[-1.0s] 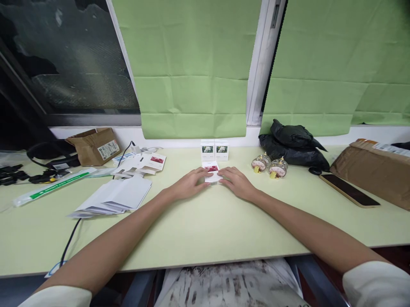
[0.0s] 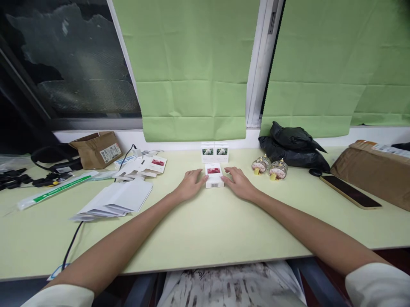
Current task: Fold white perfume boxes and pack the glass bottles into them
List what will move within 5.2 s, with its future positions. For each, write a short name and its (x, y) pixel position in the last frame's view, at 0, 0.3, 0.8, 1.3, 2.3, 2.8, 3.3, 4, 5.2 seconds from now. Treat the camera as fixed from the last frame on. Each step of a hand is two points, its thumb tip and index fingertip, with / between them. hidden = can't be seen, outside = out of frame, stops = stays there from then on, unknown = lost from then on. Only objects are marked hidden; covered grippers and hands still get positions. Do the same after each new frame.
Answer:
white perfume box with red picture: (214, 176) (215, 169) (219, 172) (232, 163) stops
white perfume box with red picture: (155, 165) (155, 165) (155, 165) (156, 164) (202, 177) (209, 183) (210, 180) (209, 181) (213, 180)
left hand: (207, 176)/(204, 171) (210, 180)/(207, 165) (211, 179)/(208, 171) (174, 173)/(168, 167) (201, 173)/(206, 172) (199, 186)/(211, 182) (202, 191)/(214, 176) (200, 196)/(212, 178) (206, 192)/(215, 177)
right hand: (223, 177)/(223, 171) (223, 178)/(221, 169) (225, 178)/(223, 169) (237, 169)/(237, 162) (225, 183)/(220, 179) (225, 186)/(217, 176) (225, 181)/(219, 175) (221, 189)/(215, 181) (223, 186)/(224, 182)

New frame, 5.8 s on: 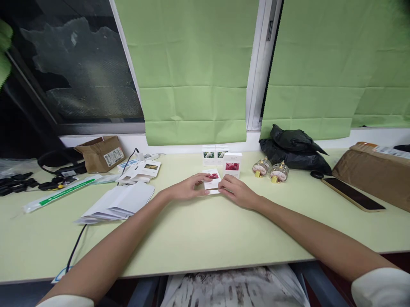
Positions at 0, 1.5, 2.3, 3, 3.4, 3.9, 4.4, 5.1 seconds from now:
white perfume box with red picture: (212, 181) (212, 180) (216, 176) (217, 179) (217, 179) (217, 178) (217, 178) (203, 171)
left hand: (209, 194)/(215, 180) (211, 183)/(203, 177) (212, 183)/(209, 164) (209, 176)/(204, 175) (209, 176)/(211, 171) (204, 170)/(208, 173) (210, 175)/(213, 173) (198, 164)/(199, 164)
right hand: (222, 190)/(219, 191) (221, 186)/(218, 178) (225, 181)/(224, 166) (225, 180)/(227, 176) (226, 179)/(224, 170) (230, 175)/(223, 172) (227, 174)/(224, 173) (238, 164)/(247, 153)

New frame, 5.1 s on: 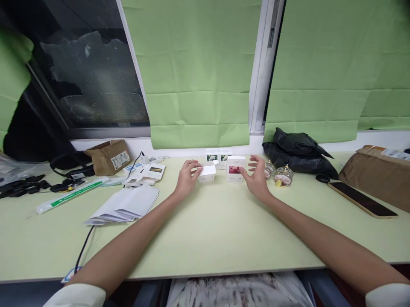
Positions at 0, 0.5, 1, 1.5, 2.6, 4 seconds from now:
white perfume box with red picture: (236, 170) (235, 170) (231, 173) (222, 185) (223, 183) (223, 188)
left hand: (202, 167)/(202, 167) (199, 165)/(195, 155) (194, 166)/(190, 156) (219, 186)/(219, 172) (210, 176)/(215, 174) (214, 178)/(214, 182)
right hand: (241, 168)/(251, 156) (237, 173)/(241, 164) (235, 179)/(235, 174) (230, 190)/(226, 177) (236, 174)/(231, 176) (233, 180)/(228, 180)

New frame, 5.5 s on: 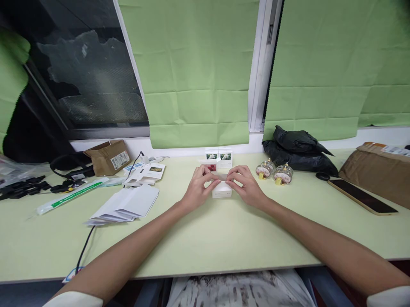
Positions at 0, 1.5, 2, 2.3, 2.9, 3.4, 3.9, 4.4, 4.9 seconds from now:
white perfume box with red picture: (222, 187) (237, 170) (236, 170) (236, 170) (234, 171) (231, 171) stops
left hand: (219, 181)/(220, 181) (200, 178)/(195, 168) (201, 180)/(198, 170) (201, 182)/(199, 170) stops
right hand: (229, 181)/(227, 183) (241, 172)/(240, 168) (242, 175)/(241, 166) (247, 178)/(242, 164) (242, 178)/(240, 165) (240, 179)/(238, 167) (240, 179)/(238, 169) (243, 179)/(238, 173) (244, 179)/(239, 179)

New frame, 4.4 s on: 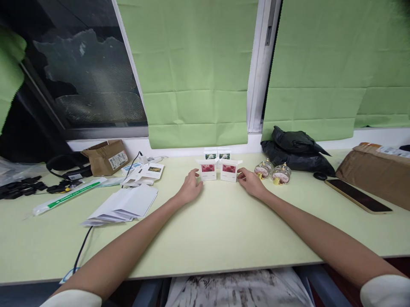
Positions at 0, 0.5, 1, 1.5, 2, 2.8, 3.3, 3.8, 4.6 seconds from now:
white cardboard insert: (136, 200) (136, 200) (136, 200) (136, 200) (136, 200) (136, 200) (136, 200) (131, 200) (204, 210)
left hand: (202, 183)/(199, 170) (202, 183)/(199, 171) (202, 183)/(200, 171) (202, 183)/(200, 171) (201, 183)/(199, 170) (199, 184)/(197, 182) (174, 183)/(168, 175) (182, 184)/(174, 179) (214, 213)/(207, 199)
right hand: (242, 179)/(236, 173) (242, 179)/(238, 179) (237, 180)/(237, 180) (240, 180)/(237, 181) (234, 181)/(236, 175) (240, 177)/(239, 168) (240, 180)/(242, 177) (238, 183)/(239, 185) (231, 186)/(236, 190)

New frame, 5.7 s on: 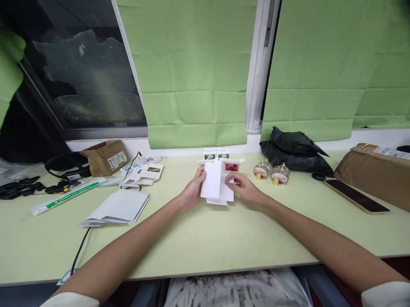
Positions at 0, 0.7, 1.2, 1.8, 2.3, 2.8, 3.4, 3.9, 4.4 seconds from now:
white cardboard insert: (216, 183) (220, 175) (218, 173) (219, 180) (220, 183) (225, 189) (235, 190) (236, 191) (233, 192)
white cardboard insert: (124, 205) (124, 205) (124, 205) (124, 205) (124, 205) (124, 205) (124, 205) (134, 201) (197, 204)
left hand: (208, 169)/(211, 167) (221, 182)/(221, 182) (219, 181)/(219, 181) (221, 185)/(221, 189) (219, 183)/(219, 181) (222, 187)/(220, 183) (196, 190)/(191, 189) (135, 205)/(132, 202) (197, 203)/(196, 199)
right hand: (227, 184)/(228, 184) (228, 181)/(230, 173) (233, 173)/(229, 175) (226, 185)/(224, 179) (227, 183)/(225, 178) (228, 184)/(230, 184) (242, 180)/(249, 183) (233, 181)/(233, 184) (227, 198)/(224, 195)

